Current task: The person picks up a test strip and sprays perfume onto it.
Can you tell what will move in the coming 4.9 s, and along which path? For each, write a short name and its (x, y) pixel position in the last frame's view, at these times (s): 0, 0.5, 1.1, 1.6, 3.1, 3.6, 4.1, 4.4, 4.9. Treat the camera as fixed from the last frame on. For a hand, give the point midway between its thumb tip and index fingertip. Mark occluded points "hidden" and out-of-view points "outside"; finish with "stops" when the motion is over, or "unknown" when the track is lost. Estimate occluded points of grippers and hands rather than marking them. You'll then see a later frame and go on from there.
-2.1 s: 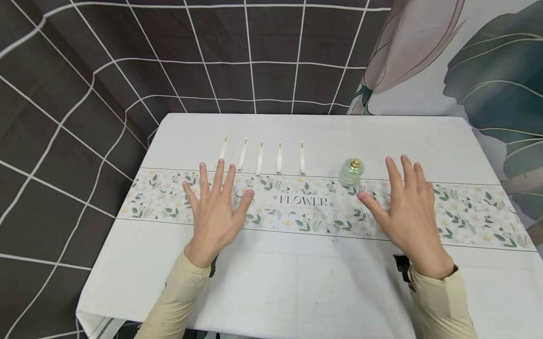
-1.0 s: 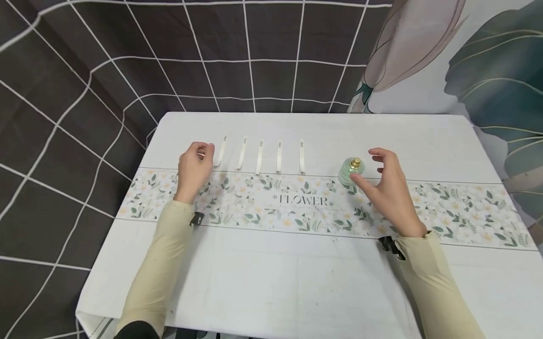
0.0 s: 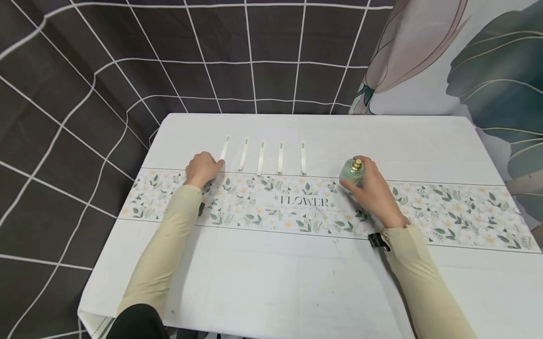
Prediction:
white paper test strip: (225, 149) (224, 139) (238, 119) (264, 123) (276, 133) stops
green glass perfume bottle with gold nozzle: (353, 172) (354, 170) (372, 147) (358, 143) (344, 143) (346, 141) stops
left hand: (220, 164) (219, 158) (227, 142) (245, 149) (257, 155) stops
right hand: (355, 168) (356, 162) (375, 129) (358, 122) (342, 125) (346, 124) stops

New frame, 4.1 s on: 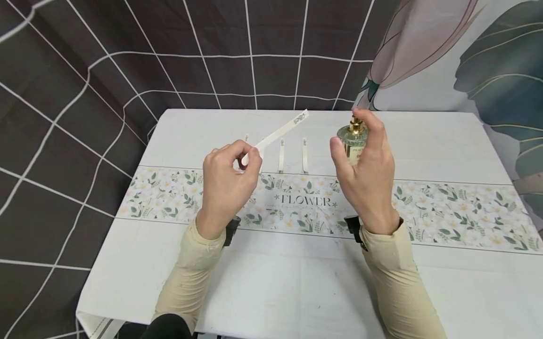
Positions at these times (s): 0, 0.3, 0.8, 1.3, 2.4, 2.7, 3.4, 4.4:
white paper test strip: (277, 134) (277, 134) (276, 134) (278, 135) (281, 136) (282, 136) (274, 131) (214, 107)
green glass perfume bottle with gold nozzle: (353, 143) (355, 143) (355, 143) (356, 143) (354, 145) (352, 145) (358, 144) (385, 150)
left hand: (257, 157) (257, 156) (256, 156) (258, 156) (260, 158) (261, 159) (252, 142) (222, 128)
right hand: (352, 123) (354, 123) (355, 123) (356, 123) (353, 124) (352, 125) (359, 125) (386, 134)

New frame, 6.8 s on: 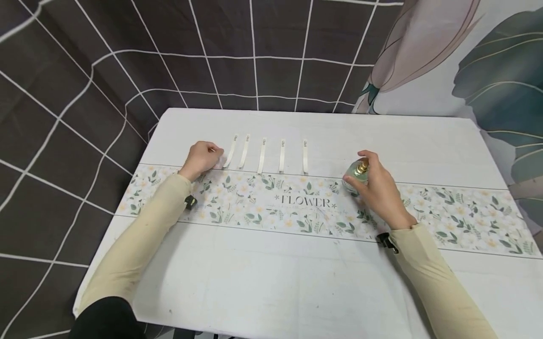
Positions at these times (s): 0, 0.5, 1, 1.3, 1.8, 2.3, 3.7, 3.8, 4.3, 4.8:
white paper test strip: (244, 151) (244, 151) (248, 149) (243, 144) (246, 128) (260, 122) (289, 141) stops
green glass perfume bottle with gold nozzle: (357, 176) (355, 176) (352, 180) (352, 180) (355, 170) (368, 152) (352, 151) stops
left hand: (226, 154) (242, 166) (245, 170) (242, 165) (242, 149) (250, 145) (269, 169) stops
right hand: (358, 164) (355, 166) (351, 176) (351, 177) (354, 163) (369, 133) (351, 134) stops

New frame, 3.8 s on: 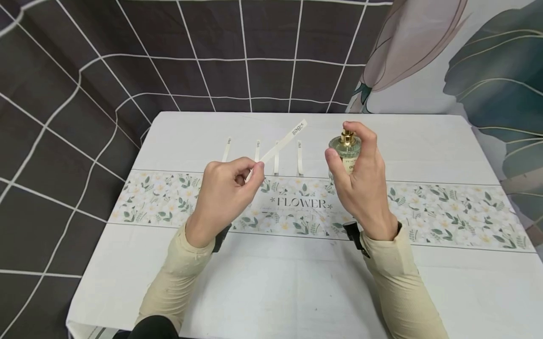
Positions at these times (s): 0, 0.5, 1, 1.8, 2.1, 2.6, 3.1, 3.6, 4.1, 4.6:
white paper test strip: (281, 144) (282, 145) (281, 144) (279, 144) (279, 145) (280, 146) (275, 139) (251, 115) (232, 122) (235, 140)
green glass perfume bottle with gold nozzle: (344, 153) (345, 153) (346, 152) (346, 153) (346, 154) (346, 154) (347, 153) (353, 152) (359, 156) (358, 159)
left hand: (263, 173) (263, 174) (263, 172) (262, 174) (262, 175) (263, 176) (259, 168) (248, 145) (233, 138) (238, 150)
right hand: (343, 136) (344, 134) (344, 134) (345, 136) (344, 136) (344, 137) (348, 134) (356, 138) (364, 142) (361, 147)

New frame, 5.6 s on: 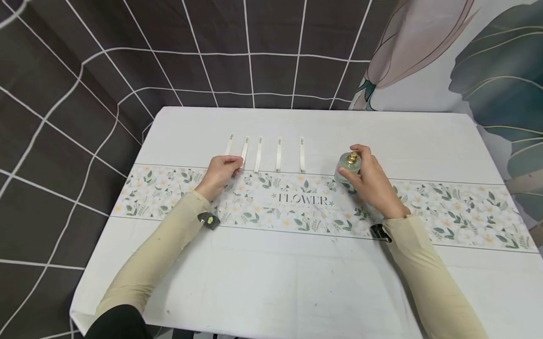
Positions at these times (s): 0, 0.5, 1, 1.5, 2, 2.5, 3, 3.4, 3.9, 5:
white paper test strip: (259, 153) (259, 153) (259, 153) (263, 155) (263, 152) (262, 128) (281, 115) hidden hidden hidden
green glass perfume bottle with gold nozzle: (349, 167) (349, 169) (348, 170) (348, 170) (349, 171) (360, 153) (365, 148) stops
left hand: (245, 161) (242, 162) (255, 170) (261, 174) (260, 170) (251, 146) (254, 143) (261, 157) (265, 161) (266, 163)
right hand: (351, 157) (351, 160) (352, 162) (350, 163) (350, 164) (363, 139) (369, 125) stops

